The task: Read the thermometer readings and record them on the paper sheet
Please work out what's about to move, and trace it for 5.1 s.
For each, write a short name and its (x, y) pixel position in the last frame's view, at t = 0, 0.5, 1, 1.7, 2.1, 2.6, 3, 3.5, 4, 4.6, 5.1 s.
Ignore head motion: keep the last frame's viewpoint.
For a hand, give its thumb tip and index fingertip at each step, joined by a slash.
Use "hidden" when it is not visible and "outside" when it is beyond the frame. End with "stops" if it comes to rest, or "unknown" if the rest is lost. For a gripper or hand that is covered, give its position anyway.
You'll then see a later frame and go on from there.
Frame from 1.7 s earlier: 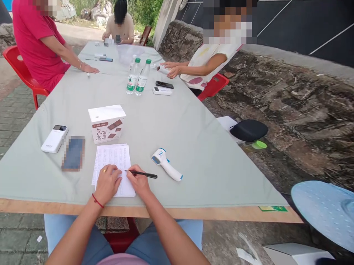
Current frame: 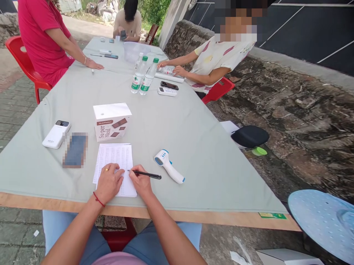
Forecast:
black pen: (146, 174) (146, 174) (142, 177) (144, 184) (144, 184) (144, 184) (144, 184) (144, 184) (144, 184) (144, 184) (144, 187)
white and blue infrared thermometer: (169, 166) (169, 166) (169, 166) (162, 161) (164, 157) (126, 170) (124, 169) (123, 168) (139, 167) (168, 162) (175, 170)
white Super Meal box: (112, 121) (112, 121) (112, 121) (108, 123) (108, 123) (115, 141) (115, 142) (114, 142) (115, 141) (114, 123) (114, 124)
left hand: (121, 177)/(124, 172) (121, 177)/(125, 172) (119, 201)/(121, 179) (104, 141)/(91, 128) (104, 131)/(97, 124) (104, 146)/(101, 139) (104, 150)/(100, 139) (105, 150)/(100, 140) (105, 150)/(101, 139) (108, 138)/(101, 127) unknown
right hand: (131, 172)/(132, 174) (132, 171)/(132, 173) (143, 167)/(138, 160) (158, 165)/(166, 158) (158, 160)/(158, 158) (121, 168)/(119, 173) (118, 167)/(117, 171) (117, 168)/(118, 173) (131, 169)/(129, 172) (168, 168)/(170, 161) (144, 168)/(137, 164)

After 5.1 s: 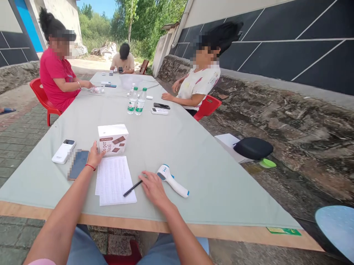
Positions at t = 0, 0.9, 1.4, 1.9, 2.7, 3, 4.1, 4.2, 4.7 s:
black pen: (133, 188) (131, 175) (129, 176) (126, 176) stops
right hand: (145, 182)/(138, 178) (134, 177)/(133, 176) (132, 180)/(133, 181) (132, 181)/(132, 183) stops

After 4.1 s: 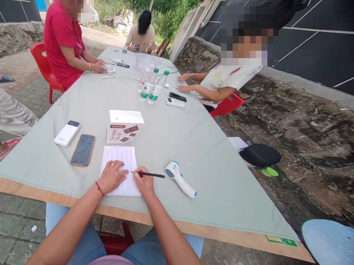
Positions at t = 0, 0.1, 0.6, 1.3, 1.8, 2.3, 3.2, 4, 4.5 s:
black pen: (149, 174) (149, 174) (149, 174) (151, 173) (148, 182) (137, 195) stops
white and blue infrared thermometer: (180, 179) (180, 179) (180, 179) (180, 179) (180, 179) (172, 171) (140, 162) (135, 156) (137, 157)
white Super Meal box: (124, 127) (124, 127) (124, 127) (124, 127) (124, 127) (122, 126) (122, 148) stops
left hand: (125, 176)/(128, 173) (125, 176)/(128, 172) (125, 176)/(128, 173) (125, 176)/(128, 172) (123, 174)/(123, 171) (118, 138)/(109, 125) (111, 150)/(109, 144) stops
right hand: (135, 173)/(136, 174) (135, 173)/(135, 174) (136, 172)/(136, 174) (137, 172)/(137, 174) (144, 169)/(140, 163) (165, 173)/(170, 163) (134, 162)/(131, 169) (128, 158)/(129, 166) (131, 159)/(130, 168)

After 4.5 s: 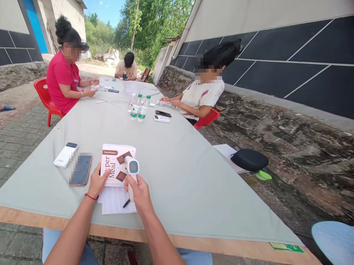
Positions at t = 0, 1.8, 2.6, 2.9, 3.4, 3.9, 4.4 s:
black pen: (127, 202) (131, 192) (144, 199) (160, 199) (156, 193) (153, 194) (153, 194)
white and blue infrared thermometer: (132, 172) (172, 192) stops
white Super Meal box: (117, 165) (114, 141) (118, 142) stops
printed paper sheets: (115, 199) (115, 199) (115, 199) (125, 190) stops
left hand: (110, 168)/(107, 163) (107, 149)/(101, 144) (108, 167)/(107, 165) (122, 180)/(123, 176) (134, 197)/(134, 193) stops
right hand: (128, 174)/(128, 184) (142, 189)/(137, 188) (139, 190)/(136, 185) (148, 186)/(142, 182) (141, 192)/(142, 194) stops

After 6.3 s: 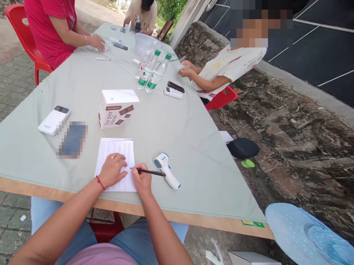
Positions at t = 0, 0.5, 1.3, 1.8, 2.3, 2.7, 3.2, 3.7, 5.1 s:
black pen: (149, 172) (145, 183) (138, 148) (138, 148) (138, 148) (138, 148) (138, 148) (138, 148) (165, 158)
white and blue infrared thermometer: (167, 171) (167, 171) (159, 162) (140, 150) (122, 135) (123, 136) (130, 130) (161, 147) (170, 174)
white Super Meal box: (118, 109) (118, 109) (112, 107) (106, 132) (106, 132) (108, 131) (108, 123) (113, 125) (115, 119)
left hand: (125, 171)/(127, 168) (122, 169)/(124, 163) (107, 122)/(97, 113) (96, 137)/(95, 131) (96, 139)/(92, 131) (98, 140)/(94, 132) (99, 134)/(96, 130) (101, 134)/(98, 127) (121, 184)/(126, 175)
right hand: (134, 168)/(134, 171) (138, 164)/(134, 158) (157, 166)/(160, 162) (131, 148)/(124, 150) (114, 139)/(113, 144) (115, 140)/(113, 144) (119, 138)/(116, 140) (147, 154)/(149, 143) (144, 158)/(146, 159)

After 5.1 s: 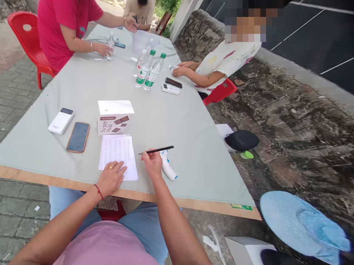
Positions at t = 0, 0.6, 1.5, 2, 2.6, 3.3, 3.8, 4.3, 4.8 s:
black pen: (157, 150) (147, 167) (144, 166) (144, 166) (144, 165) (145, 166) (131, 159) (127, 145) (127, 145)
white and blue infrared thermometer: (168, 166) (168, 166) (168, 166) (168, 166) (168, 166) (168, 166) (168, 166) (162, 157) (171, 153)
left hand: (122, 175)/(127, 168) (126, 180)/(129, 170) (126, 180)/(130, 169) (126, 180)/(130, 169) (125, 180)/(131, 169) (126, 180)/(130, 170) (120, 176)/(123, 174) (106, 131)/(95, 116) unknown
right hand: (142, 152)/(144, 152) (134, 164)/(134, 165) (133, 164)/(133, 166) (133, 165)/(133, 166) (133, 165)/(133, 166) (134, 164)/(134, 165) (135, 153)/(133, 148) (155, 160)/(167, 155) (160, 160)/(161, 157)

